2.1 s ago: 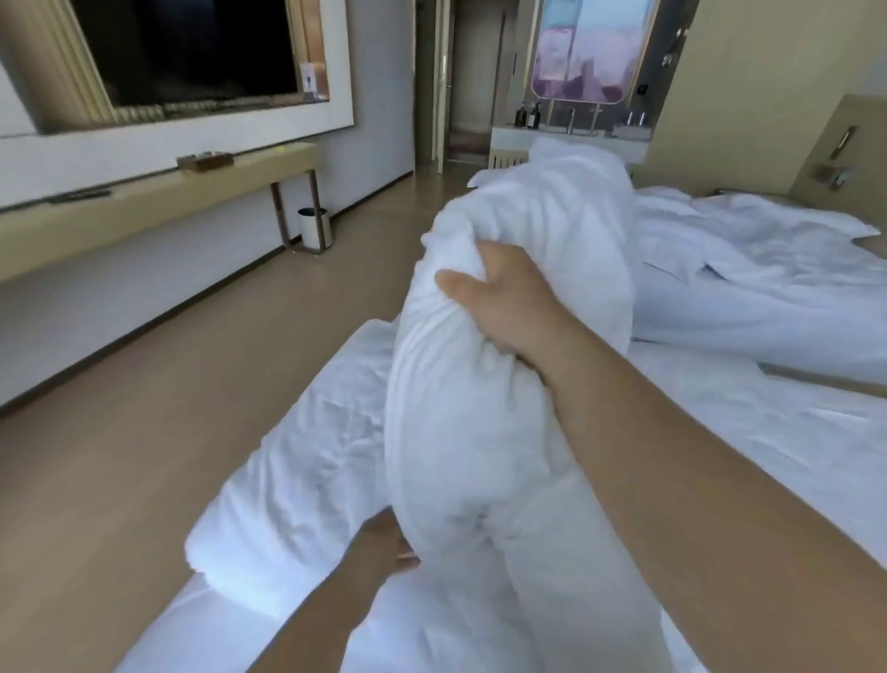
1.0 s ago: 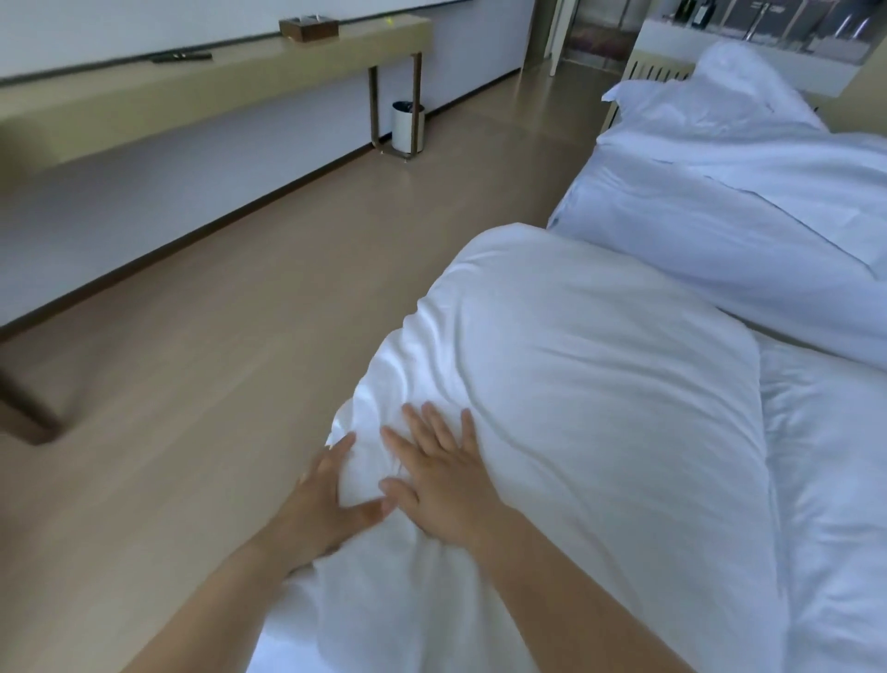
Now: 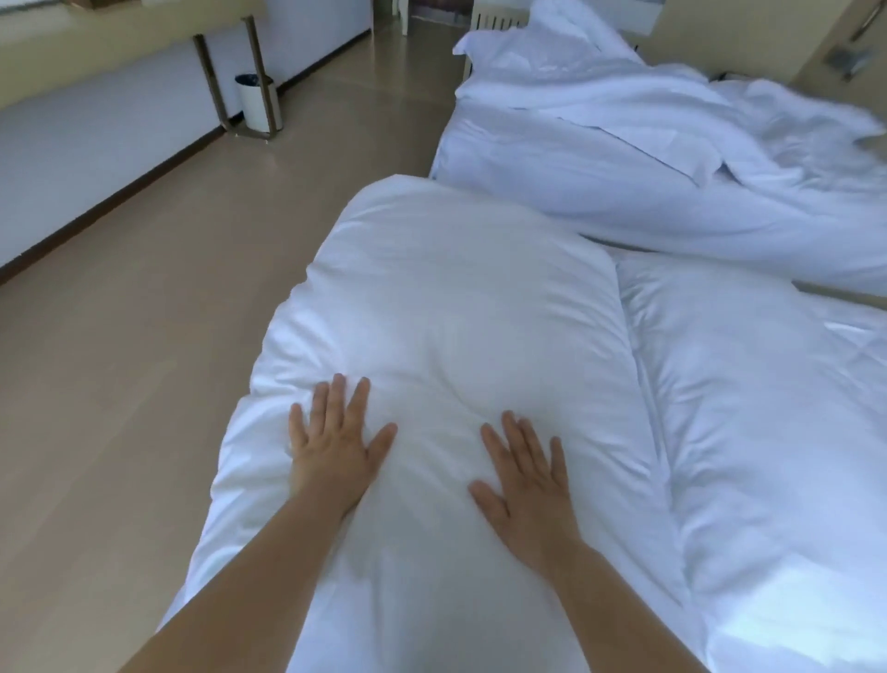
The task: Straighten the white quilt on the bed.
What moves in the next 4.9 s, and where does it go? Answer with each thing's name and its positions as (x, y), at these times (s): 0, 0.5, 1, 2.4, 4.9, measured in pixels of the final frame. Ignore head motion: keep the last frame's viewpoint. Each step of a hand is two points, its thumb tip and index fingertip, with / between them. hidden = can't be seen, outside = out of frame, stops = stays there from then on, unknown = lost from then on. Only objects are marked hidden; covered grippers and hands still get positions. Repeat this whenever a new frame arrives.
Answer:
folded white quilt: (450, 430) (453, 408) (465, 430) outside hidden
left hand: (398, 412)/(357, 365) (394, 402)/(361, 366) (348, 392)/(288, 377) outside unknown
right hand: (479, 453)/(489, 440) (549, 394)/(599, 369) (598, 436)/(637, 434) outside unknown

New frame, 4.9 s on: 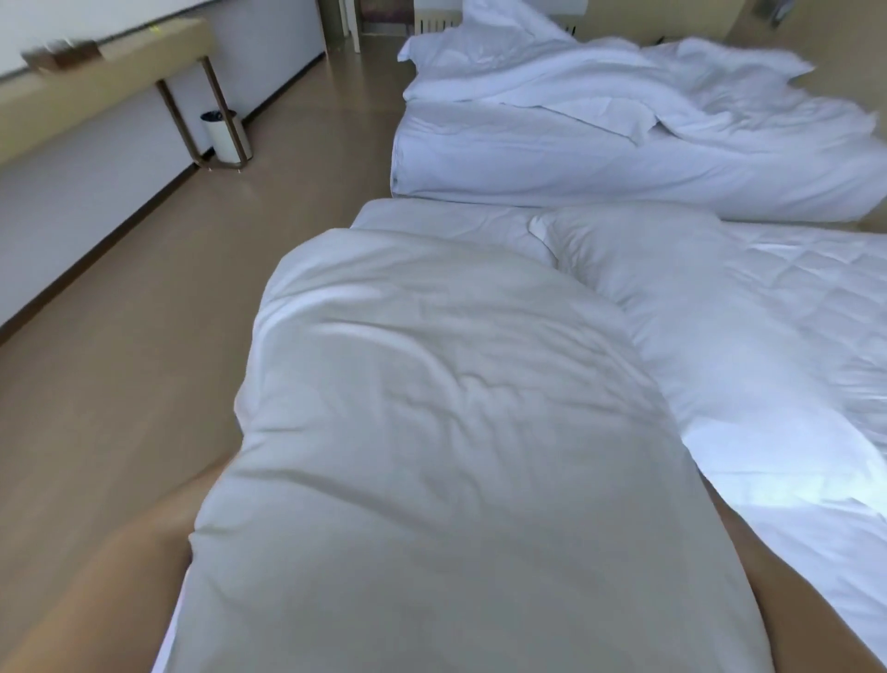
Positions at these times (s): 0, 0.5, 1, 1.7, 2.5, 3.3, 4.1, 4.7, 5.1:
folded white quilt: hidden (455, 501) (458, 500) (709, 556) outside outside outside outside outside

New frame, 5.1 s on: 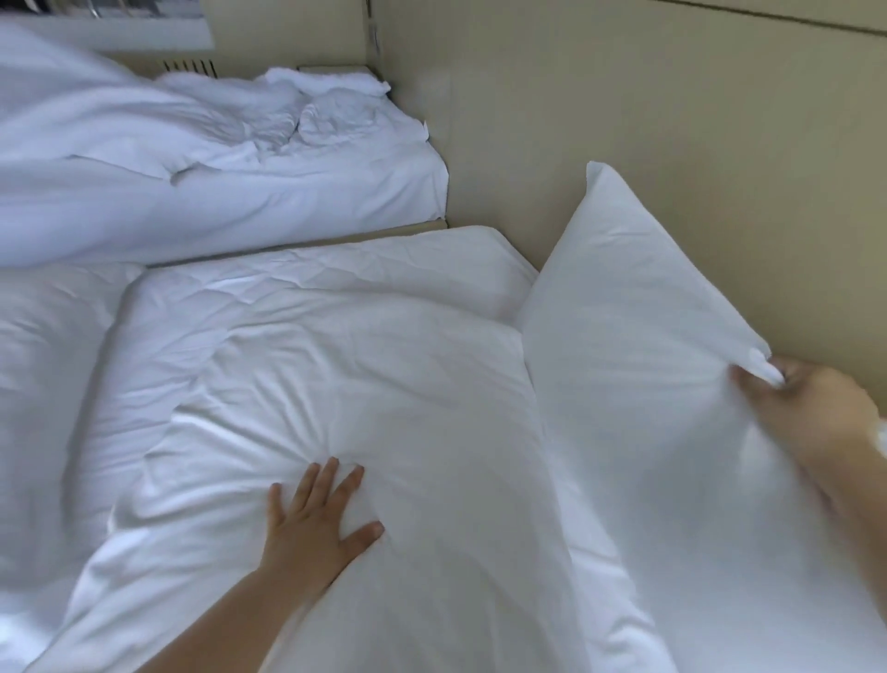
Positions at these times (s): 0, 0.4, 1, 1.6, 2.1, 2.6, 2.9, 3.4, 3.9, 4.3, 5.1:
folded white quilt: (360, 493) (301, 460) (301, 460) (301, 460) (309, 532) (357, 486) (361, 469) (366, 460) (534, 349) (550, 401) (340, 359)
white pillow: (672, 444) (634, 480) outside outside outside stops
left hand: (388, 532)/(353, 445) (299, 465)/(292, 393) outside outside (89, 522)/(91, 502) (185, 440)/(158, 452) (235, 441)/(180, 460) unknown

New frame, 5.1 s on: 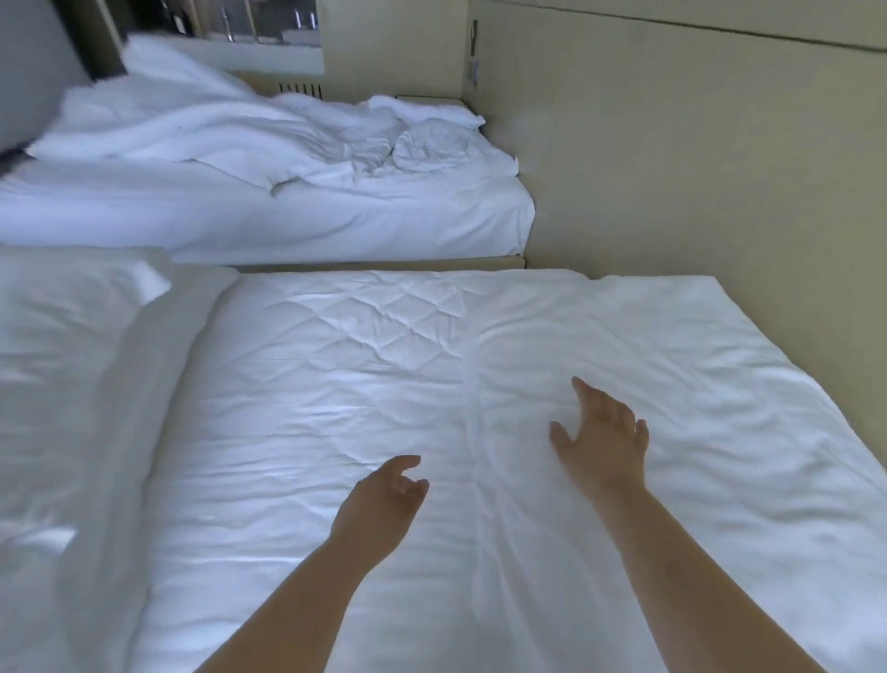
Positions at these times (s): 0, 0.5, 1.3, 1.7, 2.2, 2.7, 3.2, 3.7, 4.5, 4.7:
white pillow: (55, 402) (55, 402) outside (129, 435) (684, 338) (666, 445) (674, 414) (476, 270) stops
white pillow: (132, 444) (132, 444) (132, 444) (132, 444) (132, 444) (132, 444) (132, 444) (132, 444) (132, 444) outside
left hand: (420, 472)/(419, 448) outside outside outside (529, 231)/(515, 313) (606, 369)/(549, 368) (651, 341)/(598, 338) (545, 402)/(529, 373) outside outside
right hand: (553, 417)/(577, 371) outside/(15, 406) outside (63, 277)/(43, 312) outside (851, 364)/(864, 372) (877, 259)/(859, 283) (735, 285)/(764, 254) outside/(30, 425) outside/(56, 460)

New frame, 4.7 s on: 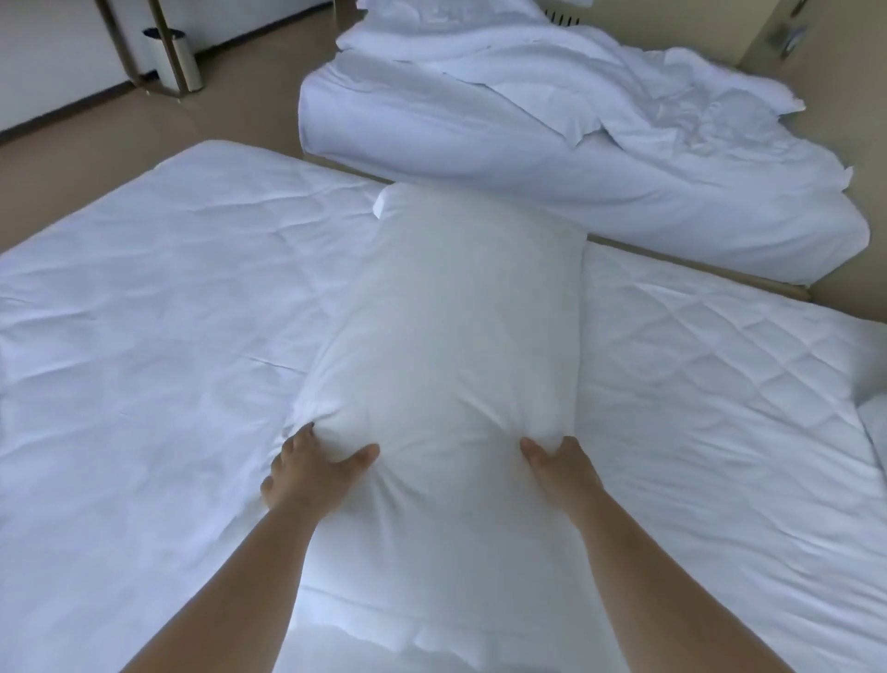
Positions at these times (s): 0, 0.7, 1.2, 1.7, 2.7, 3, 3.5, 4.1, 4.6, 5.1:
white pillow: (450, 416) (465, 600) (462, 589) (475, 639) hidden hidden hidden hidden hidden outside
left hand: (369, 439)/(302, 419) outside (359, 569)/(285, 539) (342, 602)/(320, 606) unknown
right hand: (526, 437)/(556, 436) outside (572, 544)/(633, 555) (676, 600)/(681, 639) unknown

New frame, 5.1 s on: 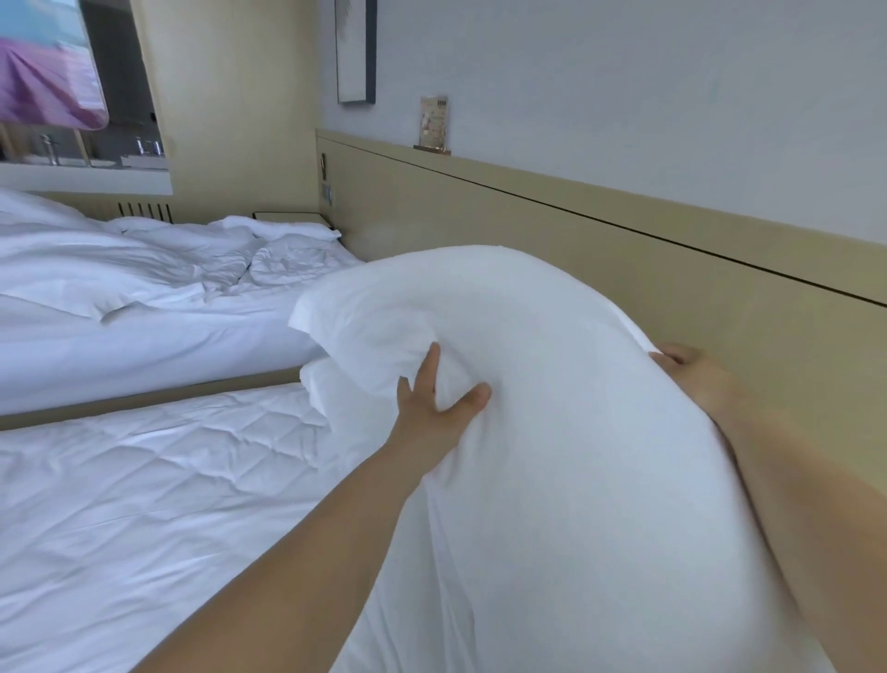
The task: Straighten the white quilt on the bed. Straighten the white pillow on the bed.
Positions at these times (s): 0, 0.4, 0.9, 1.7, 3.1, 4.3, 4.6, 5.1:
white pillow: (568, 437) (575, 464) (620, 536) hidden hidden hidden hidden hidden
left hand: (486, 381)/(436, 336) (472, 402)/(422, 358) (280, 565)/(295, 542) unknown
right hand: (645, 353)/(639, 360) (655, 379)/(678, 354) (586, 437)/(596, 394) unknown

